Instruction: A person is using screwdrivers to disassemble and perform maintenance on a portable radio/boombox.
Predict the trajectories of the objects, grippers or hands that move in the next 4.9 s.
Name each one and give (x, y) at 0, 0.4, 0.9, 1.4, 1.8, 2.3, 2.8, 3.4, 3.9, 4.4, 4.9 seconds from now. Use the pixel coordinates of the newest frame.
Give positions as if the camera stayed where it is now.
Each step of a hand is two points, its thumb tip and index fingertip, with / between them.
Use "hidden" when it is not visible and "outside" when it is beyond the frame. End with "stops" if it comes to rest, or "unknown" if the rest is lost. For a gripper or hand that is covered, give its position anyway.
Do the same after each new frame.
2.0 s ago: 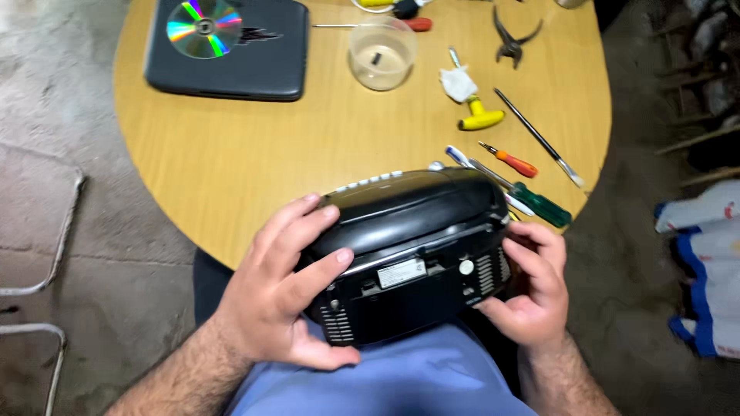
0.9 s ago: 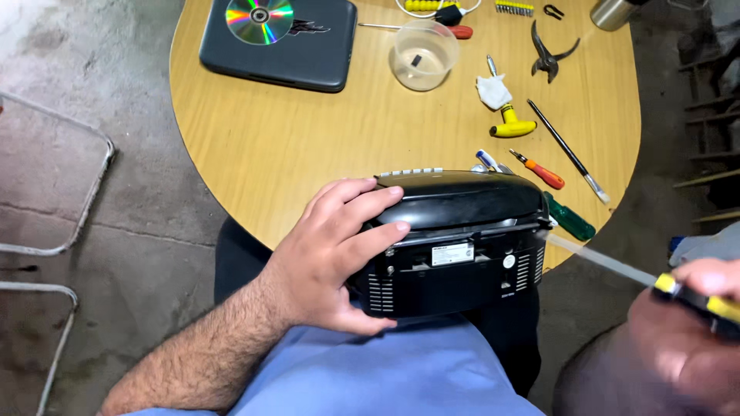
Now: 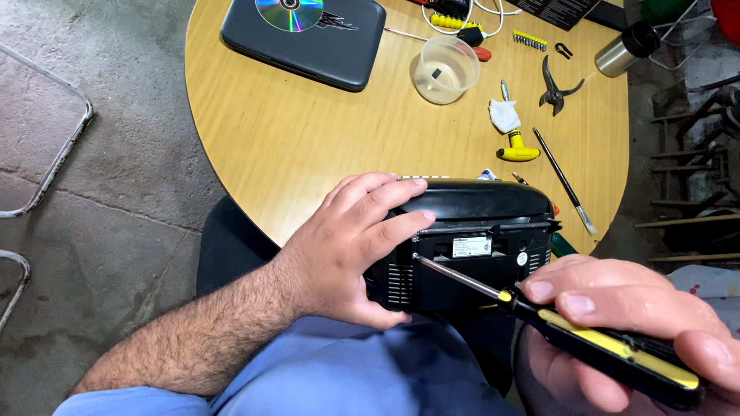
black portable boombox radio: (462, 244) (463, 245) (464, 244) (464, 244) (470, 247) (474, 237) (446, 239) (459, 241) (455, 238) (463, 238) (443, 238)
black and yellow screwdriver: (549, 317) (542, 330) (543, 324) (524, 326) (569, 328) (653, 330) (639, 327) (624, 336) (665, 352) (617, 322) (628, 263)
silver telescopic radio antenna: (483, 229) (484, 231) (486, 229) (488, 228) (477, 224) (458, 231) hidden hidden hidden hidden hidden
left hand: (415, 312)/(428, 217) (415, 314)/(428, 219) (415, 309)/(435, 214) (419, 308)/(437, 215) (420, 315)/(444, 216) (430, 305)/(452, 215) (428, 303)/(448, 207) (434, 308)/(451, 214) (429, 302)/(450, 209) (424, 298)/(447, 206) (424, 292)/(437, 184)
right hand: (597, 379)/(685, 340) outside/(580, 311) outside outside/(661, 381) outside/(701, 358) outside/(730, 363) outside/(703, 335) outside/(735, 338) outside/(711, 338) outside/(722, 301) unknown

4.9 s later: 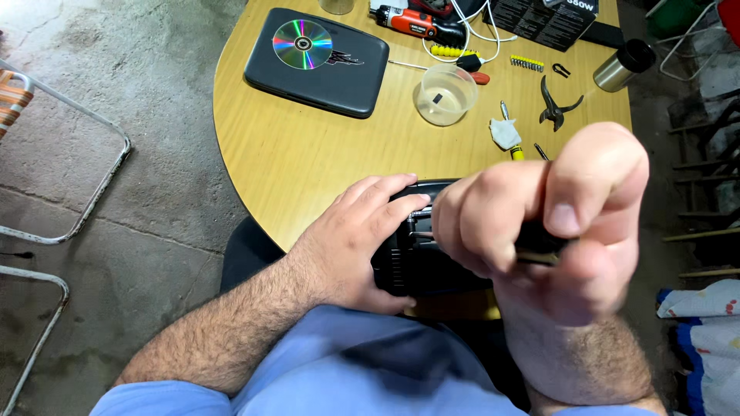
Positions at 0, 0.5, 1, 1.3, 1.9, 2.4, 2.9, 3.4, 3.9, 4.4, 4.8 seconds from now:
black portable boombox radio: (434, 248) (432, 248) (432, 253) (438, 265) (429, 268) (432, 269) (444, 265) (469, 264) (451, 276) (448, 280) (446, 286)
black and yellow screwdriver: (526, 245) (520, 257) (532, 265) (547, 276) (564, 291) (556, 294) (558, 307) (553, 316) (556, 232) (553, 221) (545, 207)
left hand: (419, 300)/(424, 199) (419, 304)/(423, 198) (410, 304)/(424, 199) (422, 305)/(437, 212) (424, 305)/(432, 211) (427, 306)/(435, 213) (427, 305)/(439, 220) (414, 322)/(439, 238) (425, 321)/(436, 243) (426, 324)/(436, 242) (421, 315)/(431, 232)
right hand: (647, 292)/(565, 225) (558, 295)/(554, 255) (581, 308)/(538, 270) (595, 224)/(524, 252) (581, 285)/(532, 296) (584, 249)/(521, 285) (638, 288)/(532, 286) (570, 415)/(641, 379) (439, 260)/(440, 257) (441, 256)/(448, 254) (437, 243)/(434, 253)

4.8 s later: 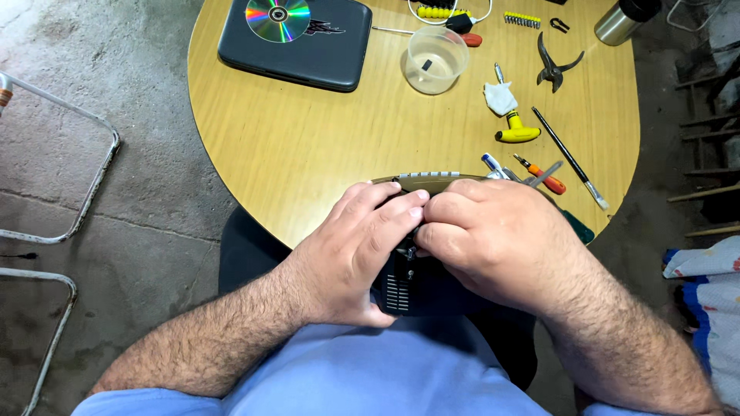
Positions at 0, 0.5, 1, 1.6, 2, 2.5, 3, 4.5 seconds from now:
black portable boombox radio: (439, 266) (439, 268) (470, 246) (469, 248) (464, 248) (461, 244) (459, 236) (457, 223)
black and yellow screwdriver: (541, 177) (553, 193) (607, 325) (558, 350) (540, 352) (526, 356) (528, 281) (434, 239)
silver telescopic radio antenna: hidden (444, 147) (406, 155) (416, 155) (423, 150) (425, 144) (426, 133) (424, 115)
left hand: (417, 297)/(421, 211) (426, 302)/(416, 212) (425, 303)/(432, 211) (424, 301)/(432, 208) (419, 302)/(435, 203) (424, 298)/(432, 197) (420, 287)/(431, 184) (420, 291)/(433, 153)
right hand: (427, 223)/(426, 233) (431, 233)/(418, 223) (507, 294)/(535, 277) (682, 412)/(657, 409) (658, 411)/(636, 407) (529, 395)/(626, 408) (637, 300)/(610, 299) (612, 235)/(546, 235)

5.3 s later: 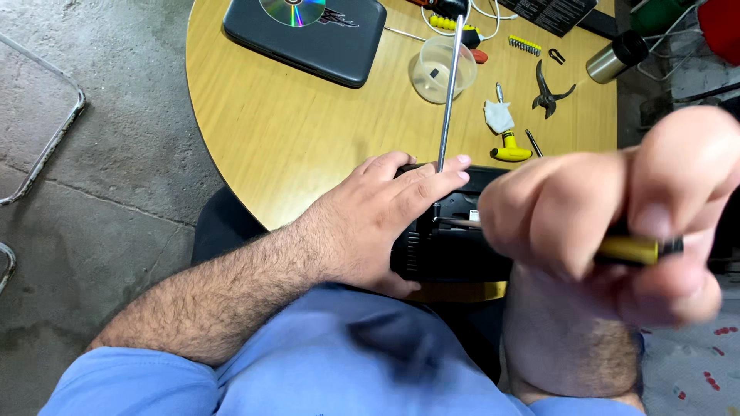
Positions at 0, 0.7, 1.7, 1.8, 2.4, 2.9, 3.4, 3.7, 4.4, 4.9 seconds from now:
black portable boombox radio: (467, 226) (469, 228) (462, 227) (468, 223) (470, 246) (463, 250) (466, 244) (469, 252) (465, 257) (466, 258)
black and yellow screwdriver: (601, 246) (563, 251) (568, 223) (536, 200) (526, 155) (538, 121) (510, 155) (512, 150) (506, 159) (498, 164)
silver telescopic radio antenna: (447, 113) (453, 115) (436, 108) (431, 114) (436, 130) (436, 131) (444, 127) stops
left hand: (411, 297)/(461, 176) (433, 290)/(463, 178) (418, 290)/(458, 164) (418, 289)/(452, 169) (411, 290)/(457, 188) (395, 291)/(447, 192) (421, 215)/(445, 181) (446, 219)/(440, 223) (445, 232)/(427, 212) (447, 233)/(414, 210)
right hand: (644, 292)/(633, 239) (729, 312)/(604, 264) (665, 260)/(577, 222) (697, 229)/(590, 191) (609, 119)/(581, 106) (626, 81)/(571, 129) (554, 175)/(573, 105) (525, 169)/(556, 91) (531, 175)/(510, 97) (497, 189)/(520, 74)

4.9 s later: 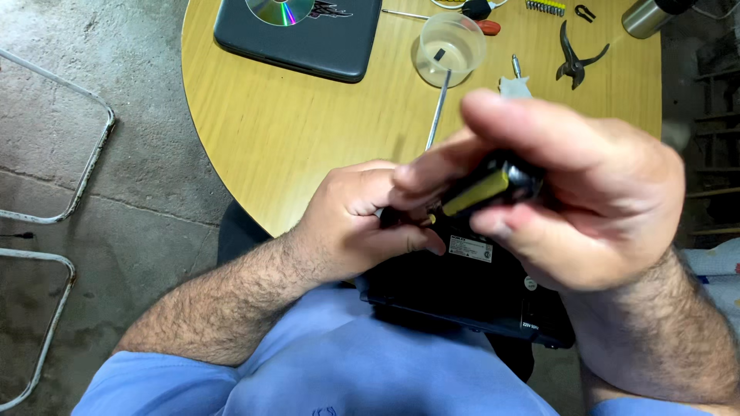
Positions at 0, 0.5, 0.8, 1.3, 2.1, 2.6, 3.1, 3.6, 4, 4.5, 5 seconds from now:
black portable boombox radio: (465, 275) (462, 276) (462, 275) (462, 276) (458, 279) (454, 277) (455, 276) (447, 275) (448, 274) (444, 277) (437, 279)
black and yellow screwdriver: (472, 194) (472, 166) (461, 194) (470, 197) (481, 211) (486, 196) (484, 177) (467, 206) (473, 201) (452, 237) (451, 205)
silver telescopic radio antenna: (431, 136) (431, 142) (431, 140) (433, 141) (434, 148) (439, 145) (420, 146) (415, 147) (415, 147) (422, 147) (422, 150)
left hand: (443, 247)/(406, 225) (429, 224)/(430, 231) (439, 238)/(415, 225) (440, 237)/(415, 219) (417, 254)/(428, 196) (431, 200)/(449, 177) (429, 196)/(421, 202) (426, 191)/(416, 201) (425, 191)/(409, 202) (430, 188)/(407, 199) (437, 192)/(410, 205)
right hand: (474, 220)/(489, 88) (446, 212)/(509, 97) (470, 227)/(467, 147) (481, 220)/(479, 144) (437, 237)/(501, 157) (476, 230)/(534, 117) (497, 196)/(542, 102) (485, 245)/(533, 149) (482, 216)/(532, 134) (493, 259)/(504, 242) (528, 166)/(517, 158)

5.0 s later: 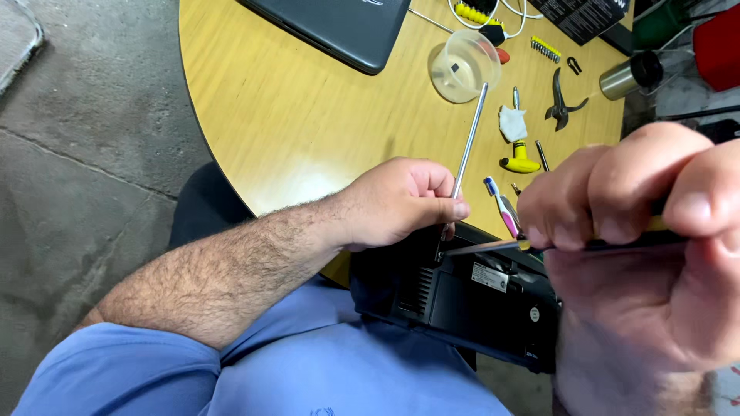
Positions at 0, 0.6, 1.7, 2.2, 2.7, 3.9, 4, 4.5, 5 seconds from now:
black portable boombox radio: (458, 295) (447, 294) (446, 298) (455, 296) (483, 292) (507, 292) (489, 292) (492, 288) (492, 283)
black and yellow screwdriver: (584, 240) (554, 243) (581, 263) (597, 294) (605, 308) (610, 312) (595, 310) (601, 307) (602, 302)
silver telescopic radio antenna: (465, 164) (461, 166) (471, 168) (465, 171) (476, 173) (522, 192) (521, 209) (535, 150) (459, 132)
left hand: (469, 209)/(441, 217) (469, 215)/(444, 221) (466, 245)/(462, 237) (458, 222)/(468, 227) (456, 223)/(474, 217) (489, 212)/(498, 208) (495, 221)/(506, 222) (538, 191)/(528, 201) (460, 129)/(458, 158)
right hand: (722, 225)/(677, 210) (688, 226)/(663, 224) (671, 320)/(634, 275) unknown

